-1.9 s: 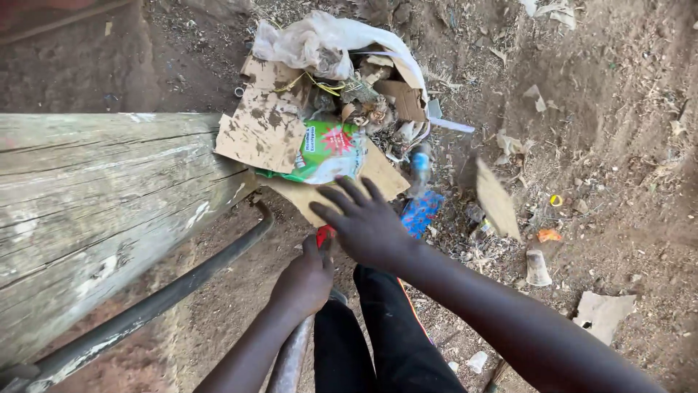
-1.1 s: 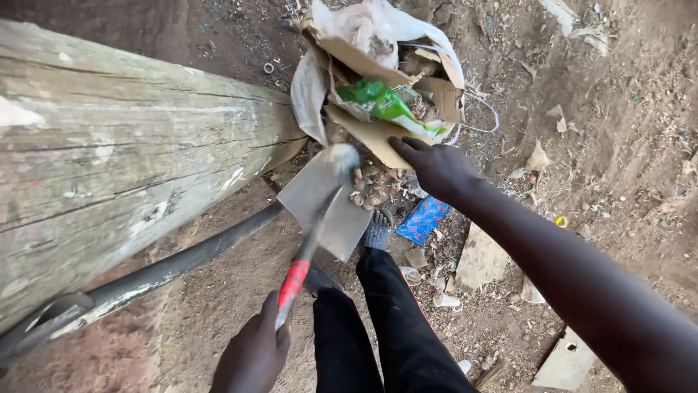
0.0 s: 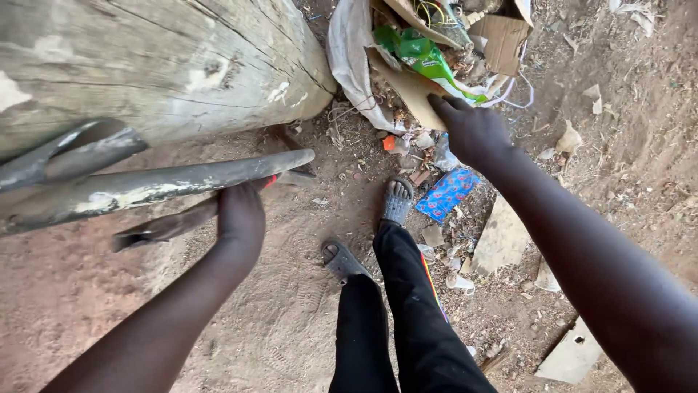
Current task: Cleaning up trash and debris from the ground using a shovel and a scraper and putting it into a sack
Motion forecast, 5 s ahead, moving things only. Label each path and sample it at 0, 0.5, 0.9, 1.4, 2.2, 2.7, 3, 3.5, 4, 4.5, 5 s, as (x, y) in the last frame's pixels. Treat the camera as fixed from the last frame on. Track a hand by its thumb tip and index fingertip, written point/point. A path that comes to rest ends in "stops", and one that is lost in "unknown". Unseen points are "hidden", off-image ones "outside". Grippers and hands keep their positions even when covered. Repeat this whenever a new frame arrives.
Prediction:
white woven sack with pink stripe: (420, 55) (420, 55) (420, 55) (415, 43) (415, 62) (408, 61) (411, 74) (404, 91) (404, 88) (434, 59) (404, 58)
green plastic packet: (428, 60) (427, 67) (439, 47) (452, 28) (373, 80) (381, 73) (381, 80) (360, 111) (358, 95) stops
plain brown cardboard sheet: (412, 94) (411, 99) (429, 75) (441, 55) (415, 107) (381, 100) (382, 102) (389, 113) (397, 124) hidden hidden
left hand: (250, 207)/(244, 198) (304, 214)/(299, 202) (345, 221)/(337, 213) (380, 101)/(363, 101) (343, 113)/(349, 117) (391, 143)/(390, 141) (380, 149)/(382, 138) (377, 169)/(389, 170) (345, 118)/(324, 108) (322, 29)/(321, 36) outside
right hand: (460, 130)/(430, 98) (454, 133)/(426, 100) (470, 119)/(447, 90) (493, 94)/(450, 71) (369, 117)/(370, 121) (384, 124)/(377, 101) (396, 125)/(384, 120) (376, 129)/(385, 104) (503, 23)/(501, 20) outside outside

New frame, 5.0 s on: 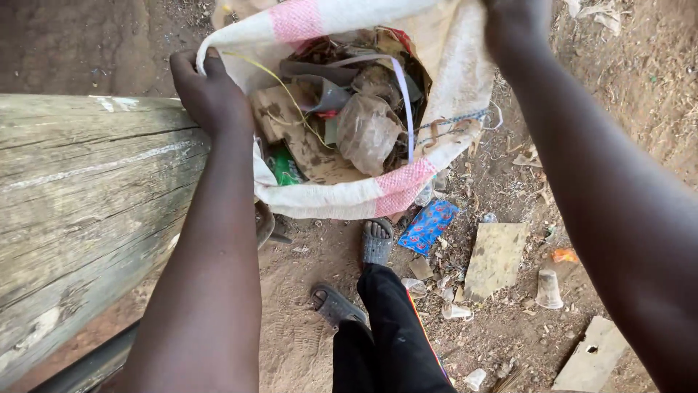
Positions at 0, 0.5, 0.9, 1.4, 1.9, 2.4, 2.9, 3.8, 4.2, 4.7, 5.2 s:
shovel with red band: (165, 350) (165, 350) (165, 350) (165, 350) (165, 350) (258, 339) outside (379, 351) (380, 333) (379, 332) (373, 326)
white woven sack with pink stripe: (354, 109) (344, 122) (317, 122) stops
flat board scraper: (495, 259) (495, 259) (495, 259) (495, 259) (495, 259) (495, 259) (495, 259) (495, 259) (495, 259) (547, 317) (491, 304)
left hand: (207, 52)/(204, 58) (223, 106)/(206, 114) (240, 278)/(233, 269) (208, 266)/(209, 243) (232, 270)/(234, 254) (190, 313)/(182, 317) outside/(254, 380) (344, 337)/(331, 342) (347, 331)/(337, 325) (347, 327)/(333, 324) (343, 320)/(331, 313)
right hand: (456, 41)/(458, 40) (496, 68)/(495, 68) (459, 289)/(456, 283) outside outside outside/(438, 391) outside (493, 344)/(492, 345) (496, 274)/(524, 277) (532, 345)/(537, 334) (464, 326)/(472, 306)

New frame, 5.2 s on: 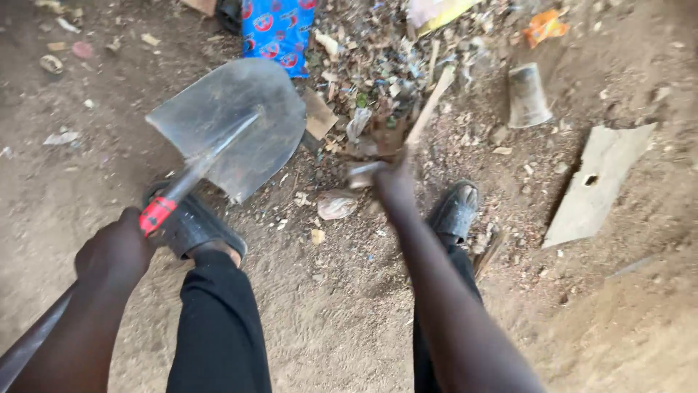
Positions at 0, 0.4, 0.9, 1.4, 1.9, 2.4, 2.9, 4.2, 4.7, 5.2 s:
shovel with red band: (157, 214) (157, 219) (175, 221) (179, 224) (160, 230) (158, 237) (161, 223) (167, 222) (147, 212) (94, 164)
flat board scraper: (423, 118) (311, 64) outside (288, 46) outside outside hidden (187, 103) (411, 209) (321, 178)
blue patterned wrapper: (277, 33) (277, 33) (277, 33) (277, 33) (277, 33) (277, 33) (277, 33) (81, 28) outside outside
yellow foil wrapper: (442, 13) (442, 13) outside (201, 48) (197, 44) (197, 44) (197, 44) (82, 145) outside outside
small clear plastic cup: (365, 174) (285, 183) (279, 189) (279, 189) (279, 189) (279, 189) (279, 189) (279, 189) (279, 189) (267, 160)
pile of dry leaves and debris: (371, 76) (319, 78) (334, 65) (293, 113) (288, 102) (288, 102) (288, 102) (251, 99) (219, 102) (219, 102)
left hand: (165, 233)/(140, 229) (166, 231)/(143, 236) (179, 235)/(157, 235) (177, 244)/(170, 229) (155, 245)/(137, 239) (156, 253)/(136, 251) (155, 235)/(141, 230) (161, 237)/(149, 235) (135, 225)/(129, 217) (72, 184)/(64, 171)
right hand: (385, 177)/(395, 141) (347, 177)/(346, 107) (457, 58)/(451, 27) (367, 126)/(321, 63) outside outside unknown

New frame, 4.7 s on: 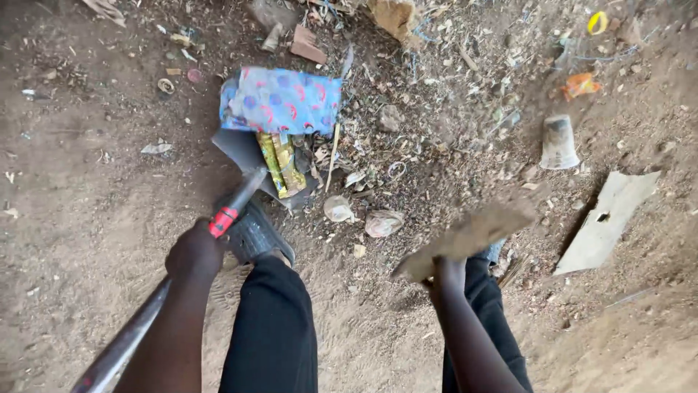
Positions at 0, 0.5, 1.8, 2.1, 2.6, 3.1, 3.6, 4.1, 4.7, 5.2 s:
shovel with red band: (224, 222) (190, 177) (216, 204) (216, 203) (224, 205) (251, 254) (245, 387) hidden hidden hidden
flat board scraper: (467, 238) (387, 205) (332, 99) (454, 74) (321, 71) (369, 76) hidden hidden hidden hidden
blue patterned wrapper: (284, 100) (284, 100) (284, 100) (284, 100) (250, 44) (245, 13) outside outside stops
yellow foil wrapper: (281, 164) (281, 164) (281, 164) (281, 164) (237, 162) (270, 229) outside hidden hidden hidden
small clear plastic cup: (338, 209) (337, 183) (307, 163) (279, 167) stops
pile of dry leaves and debris: (349, 147) (349, 147) (322, 106) (327, 109) (293, 122) (328, 136) outside hidden hidden hidden
left hand: (222, 235)/(212, 227) (181, 196)/(171, 183) (215, 218)/(202, 212) (216, 218)/(206, 212) (220, 221)/(211, 217) (253, 271)/(242, 269) outside unknown
right hand: (433, 253)/(449, 249) (363, 191)/(364, 193) (321, 191)/(342, 133) (423, 144)/(440, 98) (323, 154)/(328, 109) (391, 206)/(397, 123) unknown

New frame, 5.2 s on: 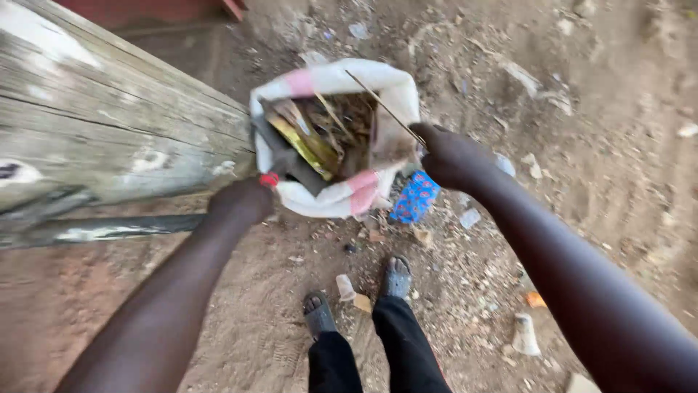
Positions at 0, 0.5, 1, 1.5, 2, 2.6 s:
shovel with red band: (268, 180) (250, 190) (206, 178) (78, 360) (203, 295) (219, 242)
flat board scraper: (384, 107) (411, 114) (429, 132) (428, 201) (387, 259) (382, 332)
yellow foil wrapper: (302, 139) (323, 130) (369, 113) (369, 113) (369, 113) hidden
left hand: (270, 179)/(253, 191) (239, 191)/(222, 193) (202, 210)/(172, 192) outside/(43, 387) (188, 302)/(191, 297) (226, 235)/(224, 231)
right hand: (426, 156)/(412, 128) (451, 173)/(436, 142) (464, 193)/(449, 163) (451, 248)/(440, 211) (369, 303)/(378, 292) (368, 366)/(370, 362)

